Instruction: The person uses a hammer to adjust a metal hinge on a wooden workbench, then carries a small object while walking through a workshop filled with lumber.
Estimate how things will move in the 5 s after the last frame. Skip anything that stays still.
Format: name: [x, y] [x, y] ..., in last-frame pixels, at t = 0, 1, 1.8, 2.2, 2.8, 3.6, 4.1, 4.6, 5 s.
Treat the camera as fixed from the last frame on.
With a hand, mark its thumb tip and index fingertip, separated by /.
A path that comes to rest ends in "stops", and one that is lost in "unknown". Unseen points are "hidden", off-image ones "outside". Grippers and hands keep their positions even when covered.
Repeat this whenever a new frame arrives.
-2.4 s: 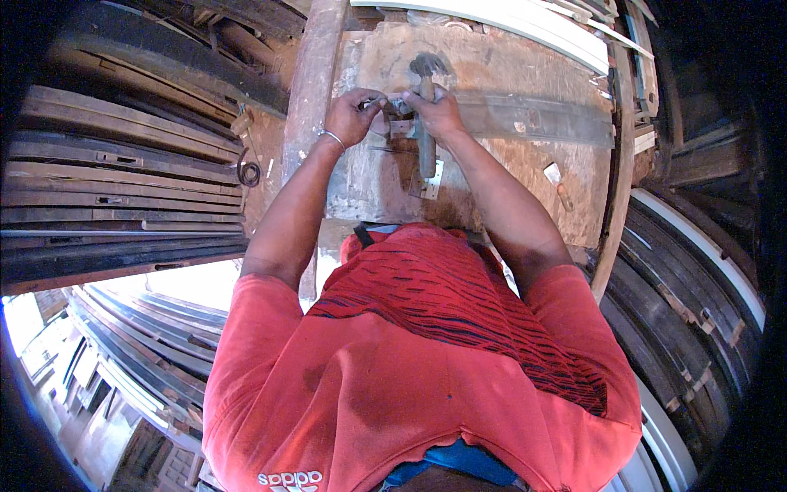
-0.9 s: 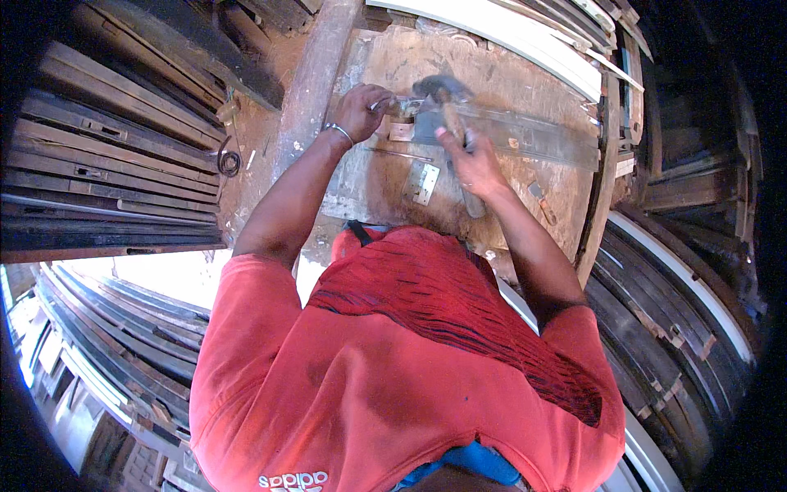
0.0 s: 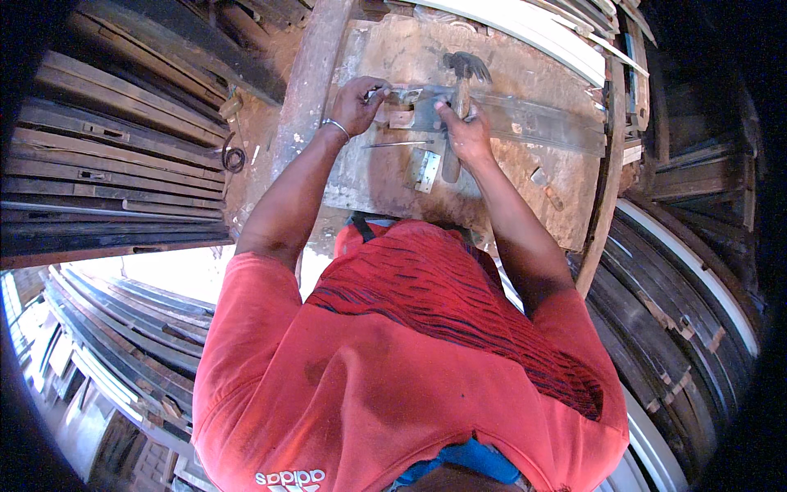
claw hammer with wooden handle: [460, 105] [470, 102] [437, 86] [433, 87] [434, 84] [471, 102] [489, 80] [472, 81] [483, 98]
short metal nail punch: [373, 93] [377, 91] [375, 92] [364, 77] [396, 60] [398, 77] [404, 78] [411, 76] [388, 78]
left hand: [385, 93]/[384, 88] [386, 90]/[387, 86] [385, 88]/[387, 82] [376, 76]/[376, 67] [398, 76]/[397, 64] [401, 81]/[401, 71] [403, 84]/[408, 72] [405, 86]/[409, 74] [394, 92]/[396, 87]
right hand: [438, 106]/[446, 107] [451, 107]/[456, 108] [417, 93]/[425, 86] [413, 94]/[418, 90] [411, 90]/[420, 86] [446, 108]/[459, 103] [458, 106]/[470, 85] [454, 94]/[465, 77] [460, 104]/[474, 94]

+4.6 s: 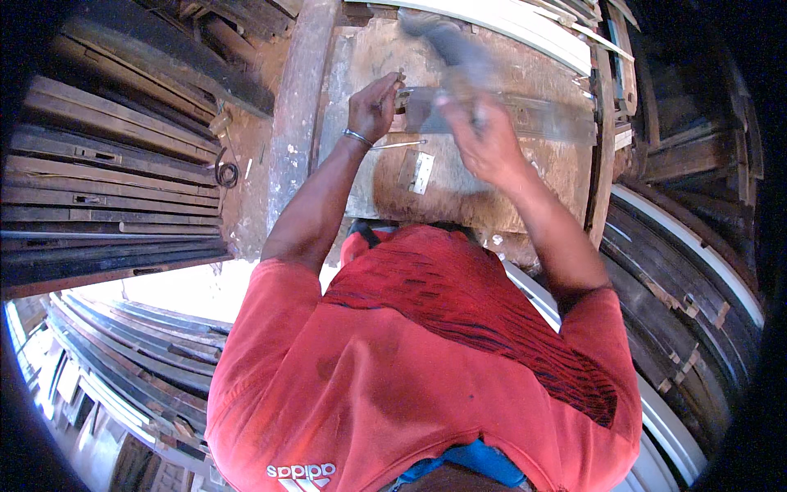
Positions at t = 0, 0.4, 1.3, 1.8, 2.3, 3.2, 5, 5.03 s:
claw hammer with wooden handle: [460, 80] [471, 95] [468, 143] [480, 136] stops
shiny metal butt hinge: [401, 101] [397, 108] [384, 131] [395, 143] [394, 158] [399, 130] [419, 124] [420, 124]
short metal nail punch: [397, 80] [375, 83] hidden hidden hidden hidden hidden hidden
left hand: [392, 90]/[396, 77] [382, 96]/[383, 91] [382, 146]/[377, 139] [379, 156]/[376, 144] [372, 145]/[375, 148] [374, 116]/[380, 129] [394, 140]/[391, 122] [398, 142]/[395, 124]
right hand: [443, 94]/[452, 76] [449, 104]/[461, 92] [452, 157]/[470, 129] [407, 157]/[414, 124] [406, 140]/[399, 130] [417, 109]/[409, 116] [432, 137]/[439, 121] [432, 137]/[441, 121]

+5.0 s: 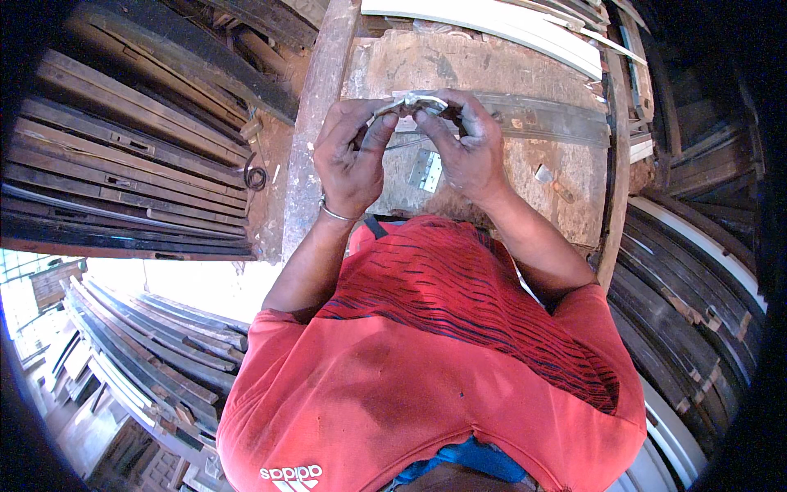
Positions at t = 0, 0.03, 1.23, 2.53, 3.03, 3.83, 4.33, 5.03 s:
claw hammer with wooden handle: [477, 124] [477, 124] [477, 124] [477, 124] [477, 124] [477, 124] [477, 124] [486, 144]
left hand: [387, 118]/[384, 103] [390, 119]/[387, 104] [381, 136]/[388, 128] [396, 111]/[393, 106] [391, 112]/[391, 107] [389, 107]/[390, 104] [390, 109]/[389, 104] [390, 114]/[390, 107]
right hand: [421, 116]/[429, 102] [422, 117]/[430, 103] [414, 106]/[420, 95] [414, 108]/[418, 96] [412, 106]/[415, 95] [413, 107]/[416, 96] [413, 108]/[416, 97] [482, 167]/[496, 155]

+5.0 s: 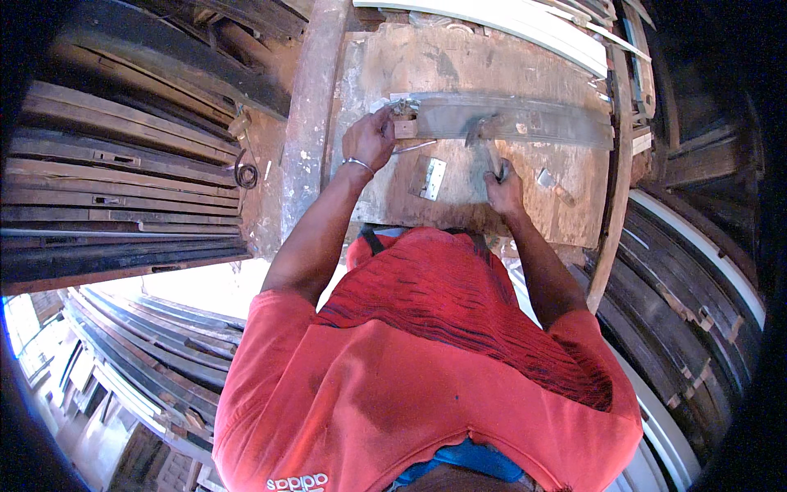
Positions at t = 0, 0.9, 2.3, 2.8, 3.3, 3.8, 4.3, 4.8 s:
claw hammer with wooden handle: [493, 157] [455, 109] [440, 108] [434, 108] [443, 129] [478, 159] [515, 213] [582, 288]
shiny metal butt hinge: [403, 109] [404, 108] [406, 112] [405, 114] [415, 109] [413, 156] [439, 240] [502, 263]
short metal nail punch: hidden hidden hidden [343, 141] [367, 131] hidden hidden hidden
left hand: [389, 120]/[389, 111] [391, 116]/[392, 109] [391, 124]/[390, 115] [360, 132]/[357, 124] [390, 133]/[376, 114] [408, 168]/[403, 145] [448, 239]/[436, 230] [504, 264]/[485, 245]
right hand: [484, 172]/[498, 159] [440, 123]/[445, 108] [418, 116]/[422, 102] [413, 114]/[418, 104] [433, 109]/[433, 106] [431, 155]/[435, 132] [505, 209]/[504, 188] [517, 223]/[514, 189]

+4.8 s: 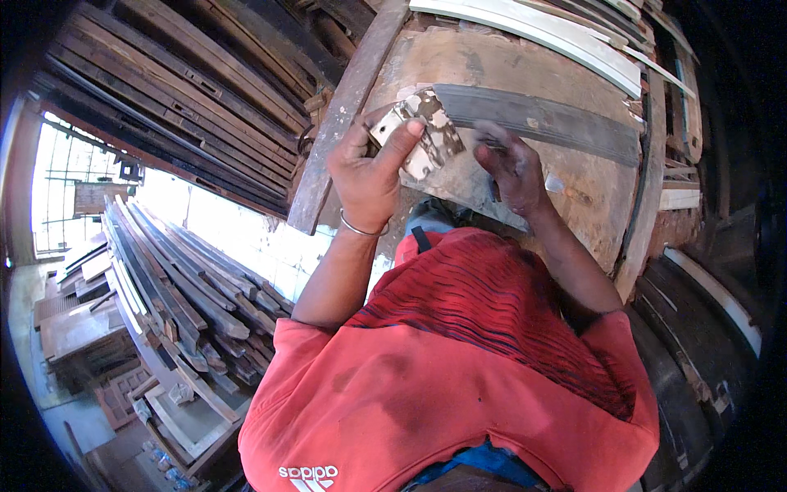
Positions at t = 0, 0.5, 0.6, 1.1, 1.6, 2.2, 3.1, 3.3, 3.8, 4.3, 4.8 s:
shiny metal butt hinge: [419, 133] [413, 129] [405, 124] [383, 111] [394, 107] [468, 128] [502, 186] [496, 173] [452, 103] [437, 94] [450, 96]
shiny metal butt hinge: [440, 152] [440, 152] [440, 152] [440, 152] [440, 152] [440, 152] [438, 152] [430, 139] [413, 123] [408, 116] [407, 114]
short metal nail punch: hidden hidden hidden [335, 104] [345, 102] [374, 119] hidden hidden hidden hidden hidden
left hand: [415, 125]/[404, 112] [387, 112]/[397, 109] [375, 105]/[387, 102] [362, 96]/[369, 93] [371, 93]/[381, 87] [393, 116]/[397, 126] [438, 157]/[427, 159] [427, 150]/[427, 153] [406, 144]/[401, 129] [401, 127]/[393, 114] [411, 133]/[406, 121]
right hand: [477, 150]/[485, 129] [436, 115]/[419, 119] [425, 110]/[411, 113] [399, 95]/[399, 100] [410, 95]/[411, 96] [475, 124]/[467, 122] [502, 184]/[497, 183] [498, 171]/[499, 167] [445, 136]/[444, 116] [427, 132]/[433, 108] [442, 131]/[447, 113]

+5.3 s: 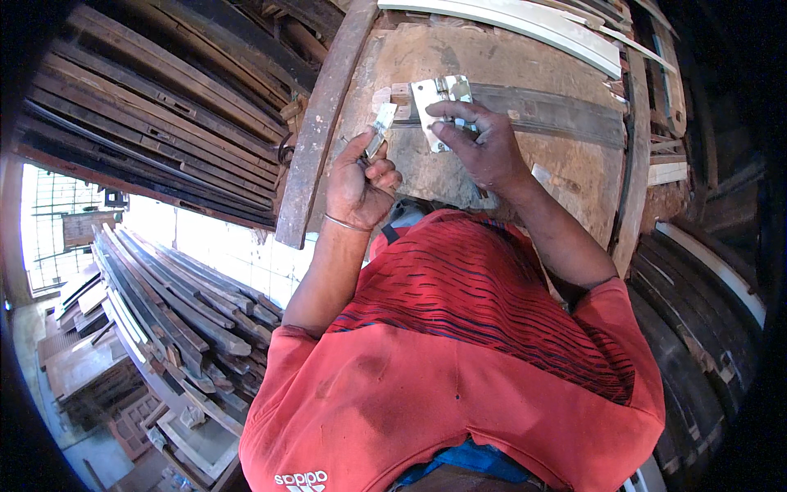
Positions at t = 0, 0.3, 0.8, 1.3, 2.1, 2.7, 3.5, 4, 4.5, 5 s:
shiny metal butt hinge: [444, 111] [440, 101] [452, 120] [458, 126] [481, 118] [479, 99] [443, 168] [448, 180] [481, 243] [419, 385]
shiny metal butt hinge: [380, 129] [401, 138] [374, 130] [381, 144] [386, 152] [392, 152] [433, 185] [444, 196] [423, 236] hidden
left hand: [365, 134]/[375, 139] [382, 136]/[387, 140] [351, 132]/[360, 126] [372, 155]/[380, 152] [384, 141]/[390, 133] [380, 140]/[387, 136] [411, 157]/[432, 162] [423, 190]/[421, 183] [429, 205]/[429, 210] [392, 215]/[390, 215]
right hand: [439, 126]/[433, 115] [430, 140]/[432, 102] [451, 131]/[450, 102] [460, 133]/[457, 116] [472, 121]/[474, 105] [472, 112]/[470, 94] [441, 175]/[432, 170] [443, 195]/[437, 179] [473, 254]/[482, 248] [415, 387]/[419, 384]

